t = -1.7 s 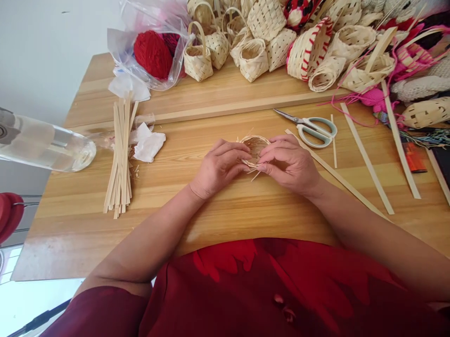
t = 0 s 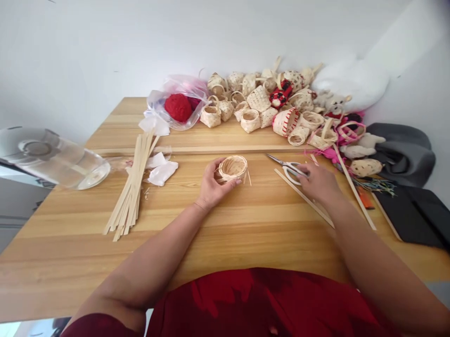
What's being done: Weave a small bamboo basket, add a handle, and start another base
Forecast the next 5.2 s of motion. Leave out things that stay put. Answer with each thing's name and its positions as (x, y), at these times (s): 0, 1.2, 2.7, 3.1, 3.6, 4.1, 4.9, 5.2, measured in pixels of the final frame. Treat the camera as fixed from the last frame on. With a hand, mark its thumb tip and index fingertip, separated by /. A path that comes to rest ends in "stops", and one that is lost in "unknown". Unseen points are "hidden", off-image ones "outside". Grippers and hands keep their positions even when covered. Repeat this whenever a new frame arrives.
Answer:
white-handled scissors: (289, 168) (263, 188) (261, 187) (273, 178) (267, 182) (270, 177) (265, 186) (264, 187)
left hand: (241, 181)/(225, 159) (235, 174)/(222, 154) (238, 176)/(226, 156) (239, 179)/(222, 154) (227, 171)/(229, 161) unknown
right hand: (296, 173)/(293, 168) (270, 192)/(256, 201) (256, 196)/(259, 200) (267, 183)/(262, 185) (260, 192)/(260, 187) (269, 185)/(269, 180) (260, 193)/(269, 195) (260, 194)/(269, 198)

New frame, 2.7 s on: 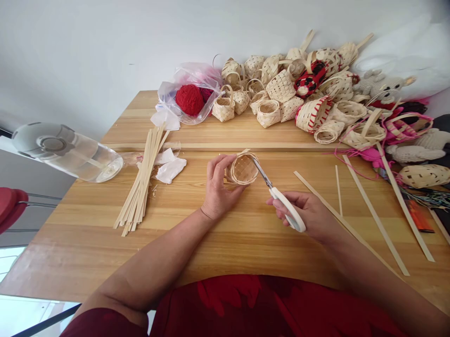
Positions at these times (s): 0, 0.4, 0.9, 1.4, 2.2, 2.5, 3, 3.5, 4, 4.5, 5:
small woven bamboo basket: (243, 169) (244, 167) (249, 170) (248, 174) (245, 180) (245, 182) stops
white-handled scissors: (277, 196) (293, 186) (284, 190) (288, 183) (283, 194) (282, 195) (281, 195) (279, 197) (283, 194) (286, 192) (279, 196)
left hand: (250, 180)/(237, 157) (250, 184)/(232, 153) (236, 175)/(241, 161) unknown
right hand: (270, 206)/(273, 210) (284, 192)/(279, 192) (275, 201)/(276, 194) (287, 192)/(287, 185) (275, 201)/(286, 204) (274, 202)/(286, 207) (273, 203)/(287, 209) (273, 203)/(286, 211) (277, 200)/(288, 205) (279, 200)/(285, 197) (272, 204)/(285, 208)

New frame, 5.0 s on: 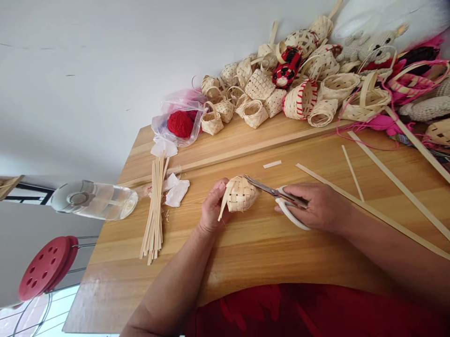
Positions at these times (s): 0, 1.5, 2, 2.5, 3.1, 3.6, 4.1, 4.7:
white-handled scissors: (281, 198) (281, 197) (282, 194) (288, 190) (282, 196) stops
left hand: (226, 183)/(226, 194) (225, 179)/(231, 180) (222, 181)/(231, 185) (223, 182)/(234, 185) (228, 182)/(236, 187) (228, 181)/(234, 186) (226, 180)/(233, 186) (223, 178)/(234, 181)
right hand: (278, 206)/(293, 207) (279, 202)/(298, 208) (281, 201)/(291, 197) (284, 199)/(292, 193) (278, 204)/(295, 204) (277, 204)/(295, 206) (279, 203)/(296, 208) (281, 201)/(295, 200)

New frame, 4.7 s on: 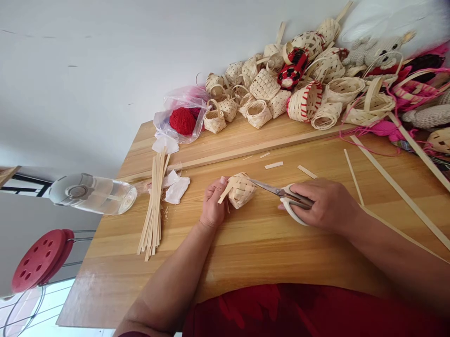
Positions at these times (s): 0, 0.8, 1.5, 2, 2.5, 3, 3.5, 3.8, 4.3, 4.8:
small woven bamboo basket: (240, 190) (245, 194) (247, 196) (246, 198) (250, 195) (244, 196) (246, 199) (246, 200) (244, 201) (243, 198)
left hand: (225, 177)/(235, 180) (235, 183)/(247, 189) (234, 181)/(246, 188) (227, 179)/(239, 184) (236, 187)/(240, 188) (235, 183)/(241, 191) (236, 183)/(244, 193) (237, 183)/(242, 194) (234, 182)/(240, 193) (228, 181)/(235, 182)
right hand: (282, 202)/(296, 202) (278, 203)/(289, 200) (280, 204)/(296, 207) (281, 204)/(297, 209) (282, 201)/(299, 206) (283, 205)/(295, 201) (278, 209)/(296, 210) (278, 210)/(295, 212) stops

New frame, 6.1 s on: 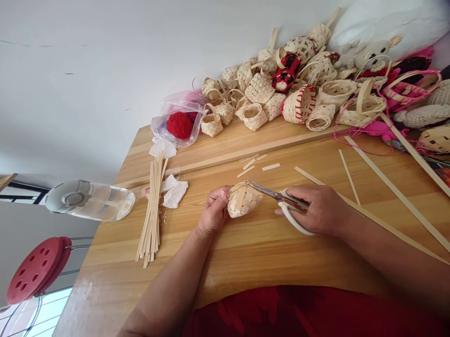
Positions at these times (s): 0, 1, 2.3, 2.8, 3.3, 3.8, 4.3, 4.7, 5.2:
left hand: (229, 192)/(235, 194) (223, 183)/(234, 190) (231, 186)/(245, 193) (233, 186)/(245, 197) (229, 190)/(239, 193) (229, 186)/(237, 187) (228, 184)/(234, 187) (230, 187)/(236, 189) (231, 187)/(237, 189)

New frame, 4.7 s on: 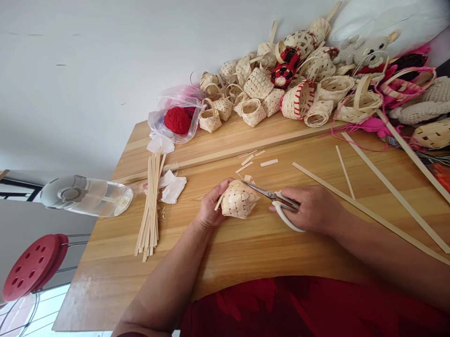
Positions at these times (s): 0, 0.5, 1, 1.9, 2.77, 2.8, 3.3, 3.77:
small woven bamboo basket: (239, 199) (240, 201) (237, 201) (241, 196) (243, 201) (243, 201) (246, 200) (259, 208)
white-handled scissors: (277, 199) (277, 200) (277, 201) (281, 195) (278, 199) (278, 199) (282, 191) hidden
left hand: (228, 182)/(234, 184) (229, 182)/(235, 184) (228, 182)/(234, 184) (233, 186)/(237, 190) (236, 187)/(239, 195) (236, 187)/(239, 195) (235, 188)/(240, 197) (250, 199)/(258, 207)
right hand: (274, 205)/(292, 208) (274, 204)/(291, 209) (276, 202)/(291, 208) (277, 203)/(288, 197) (277, 201)/(288, 205) (278, 201)/(288, 205) (275, 199)/(287, 200) unknown

